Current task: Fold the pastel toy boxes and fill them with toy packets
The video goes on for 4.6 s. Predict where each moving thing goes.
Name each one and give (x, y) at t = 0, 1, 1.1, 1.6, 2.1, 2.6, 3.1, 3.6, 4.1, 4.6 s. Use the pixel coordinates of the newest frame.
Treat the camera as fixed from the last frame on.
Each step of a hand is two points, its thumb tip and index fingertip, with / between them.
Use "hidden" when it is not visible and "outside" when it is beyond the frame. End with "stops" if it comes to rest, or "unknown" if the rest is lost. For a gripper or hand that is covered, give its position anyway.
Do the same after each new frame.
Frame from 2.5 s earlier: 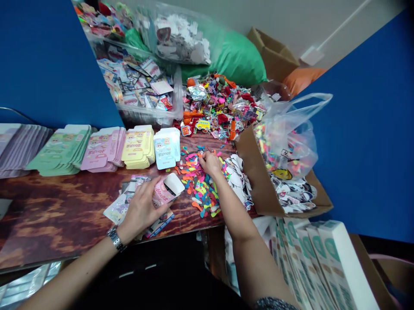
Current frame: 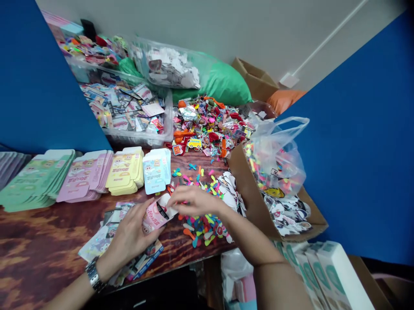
pink toy box: (158, 214) (148, 213) (147, 214) (145, 220) (134, 226) (130, 231) (128, 233) outside outside outside
yellow school bus card: (195, 144) (189, 155) (180, 175) (150, 220) hidden hidden hidden hidden hidden hidden
left hand: (159, 223)/(155, 199) (149, 229)/(138, 198) (150, 228)/(139, 198) (144, 233)/(135, 204) (139, 240)/(129, 216) (136, 242)/(116, 212) (135, 241)/(110, 213) (5, 270)/outside (28, 223)/outside (112, 183)/(94, 165)
right hand: (174, 200)/(169, 200) (195, 150)/(189, 147) (186, 166)/(181, 163) (146, 214)/(141, 209) (145, 230)/(134, 226) (136, 231)/(128, 228) (136, 241)/(122, 226) (122, 230)/(108, 215) (116, 232)/(99, 222) (128, 236)/(113, 228)

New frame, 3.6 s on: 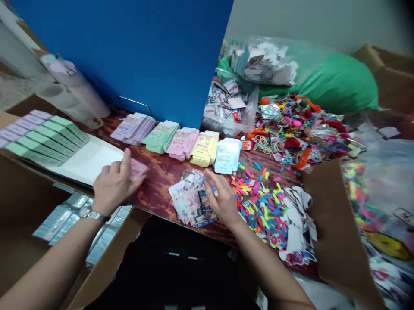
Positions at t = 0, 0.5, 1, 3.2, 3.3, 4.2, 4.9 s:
pink toy box: (135, 171) (117, 173) stops
pink toy box: hidden hidden (191, 142) (198, 184) (200, 184) (196, 177) (196, 179)
dark blue card packet: (204, 203) (204, 203) (204, 203) hidden hidden (230, 180) (219, 184)
left hand: (148, 176)/(131, 152) (161, 157)/(147, 136) (196, 153)/(188, 137) (210, 206)/(197, 152) (209, 201)/(203, 158) (198, 187)/(195, 167) (193, 187)/(195, 168)
right hand: (207, 185)/(204, 170) (201, 185)/(196, 173) (205, 193)/(199, 181) (220, 173)/(215, 163) (212, 181)/(206, 170) (244, 190)/(238, 178) (233, 188)/(223, 179)

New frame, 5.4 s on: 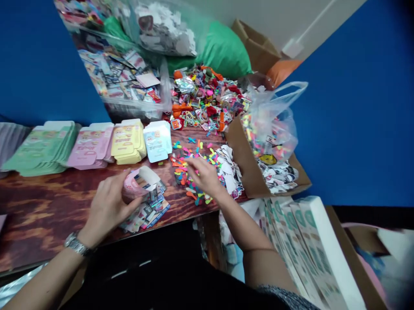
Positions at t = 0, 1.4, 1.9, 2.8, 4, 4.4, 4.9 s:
pink toy box: (139, 183) (151, 187) (150, 186) (162, 176) (162, 179) stops
dark blue card packet: (144, 183) (152, 185) (151, 184) hidden (164, 177) stops
small printed sticker: hidden (204, 160) (207, 157) (178, 168) hidden hidden hidden
left hand: (140, 193)/(133, 168) (150, 198)/(143, 173) (150, 197)/(142, 173) (159, 187)/(152, 164) (162, 189)/(156, 165) (163, 192)/(157, 167) (164, 191)/(154, 168)
right hand: (189, 165)/(182, 159) (201, 165)/(201, 156) (209, 152)/(208, 153) (181, 166)/(184, 171) (190, 123)/(192, 118) (194, 122)/(195, 126) (194, 126)/(194, 129)

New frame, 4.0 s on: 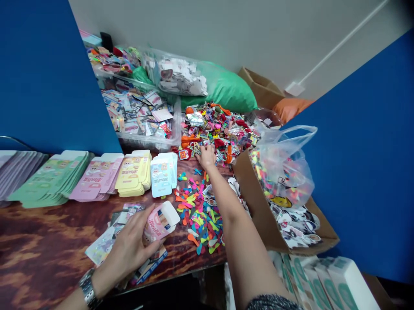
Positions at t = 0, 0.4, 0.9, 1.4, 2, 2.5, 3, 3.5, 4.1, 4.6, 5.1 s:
pink toy box: (161, 221) (162, 224) (160, 223) (152, 224) (132, 240) (129, 245) (128, 245) (126, 244) (126, 242) (112, 248) outside
light blue trinket: hidden (200, 153) (197, 172) (166, 212) hidden hidden hidden hidden hidden hidden hidden
left hand: (160, 233)/(157, 204) (160, 237)/(158, 207) (161, 237)/(154, 207) (156, 241)/(151, 208) (148, 245)/(128, 206) (142, 248)/(133, 229) (142, 248)/(119, 216) (140, 246)/(116, 215) (139, 243)/(114, 214) (127, 252)/(105, 221) (16, 269)/outside
right hand: (197, 154)/(199, 149) (201, 156)/(202, 159) (201, 173)/(201, 172) (166, 219)/(165, 215) (146, 238)/(144, 229) (148, 243)/(133, 229) (140, 240)/(133, 233) (133, 240)/(128, 227) (141, 238)/(121, 235) (125, 259)/(107, 240) (117, 243)/(100, 230)

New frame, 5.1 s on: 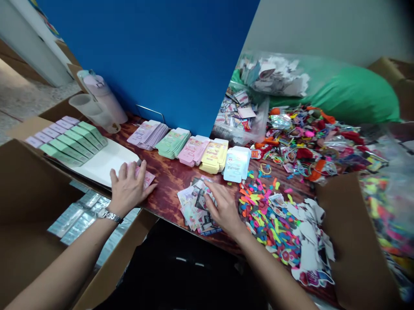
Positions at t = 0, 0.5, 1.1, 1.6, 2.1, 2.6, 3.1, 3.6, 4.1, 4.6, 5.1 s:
pink toy box: hidden (200, 149) (209, 156) (217, 179) (213, 182) (214, 189) (211, 191) (202, 188) (198, 184) (195, 180) (209, 193)
black card packet: (202, 200) (202, 200) (202, 200) (202, 200) (202, 200) (202, 200) (202, 200) (202, 200) (202, 200) (219, 201) (223, 197)
left hand: (155, 182)/(144, 161) (206, 154)/(192, 139) (208, 170)/(203, 147) (208, 192)/(214, 174) (213, 193)/(212, 164) (212, 188)/(213, 164) (212, 189)/(215, 165) (217, 204)/(213, 169) (205, 204)/(202, 172) (199, 193)/(190, 172) (208, 201)/(208, 182)
right hand: (206, 195)/(202, 180) (210, 203)/(205, 188) (222, 180)/(224, 163) (231, 180)/(225, 169) (219, 185)/(214, 175) (215, 198)/(230, 178) (212, 200)/(229, 182) (216, 188)/(212, 174) (210, 209)/(215, 190) (231, 201)/(226, 198) (219, 200)/(212, 193)

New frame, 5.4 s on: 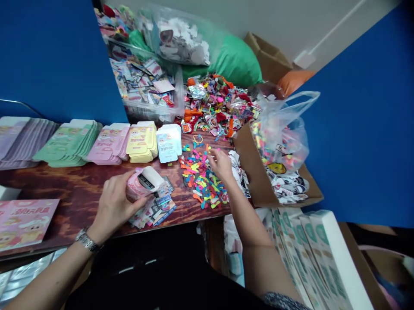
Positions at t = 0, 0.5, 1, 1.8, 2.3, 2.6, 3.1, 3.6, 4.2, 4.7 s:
pink toy box: (144, 183) (152, 184) (154, 185) (171, 178) (172, 175) (172, 177) (173, 177) (172, 176) (170, 174) (154, 175)
black card packet: (146, 183) (154, 182) (155, 183) (175, 177) (174, 174) (174, 175) (174, 176) (173, 175) (171, 171) (157, 174)
small printed sticker: hidden (215, 159) (211, 161) (190, 174) hidden hidden hidden hidden hidden hidden
yellow ring trinket: hidden hidden hidden hidden hidden hidden (202, 127) (205, 120) (178, 146) (158, 172)
left hand: (147, 193)/(138, 170) (152, 193)/(145, 170) (157, 194)/(149, 170) (168, 188)/(165, 167) (172, 184)/(165, 163) (172, 186)/(166, 164) (171, 186)/(166, 164) (172, 185)/(166, 163) (175, 183)/(164, 167) (162, 185)/(144, 161)
right hand: (208, 157)/(207, 152) (219, 155)/(217, 156) (217, 160)/(215, 158) (188, 174)/(189, 176) (185, 161)/(181, 158) (200, 138)/(196, 133) (204, 123)/(204, 124) (202, 120)/(205, 120) (182, 141)/(181, 145) (163, 171)/(150, 162)

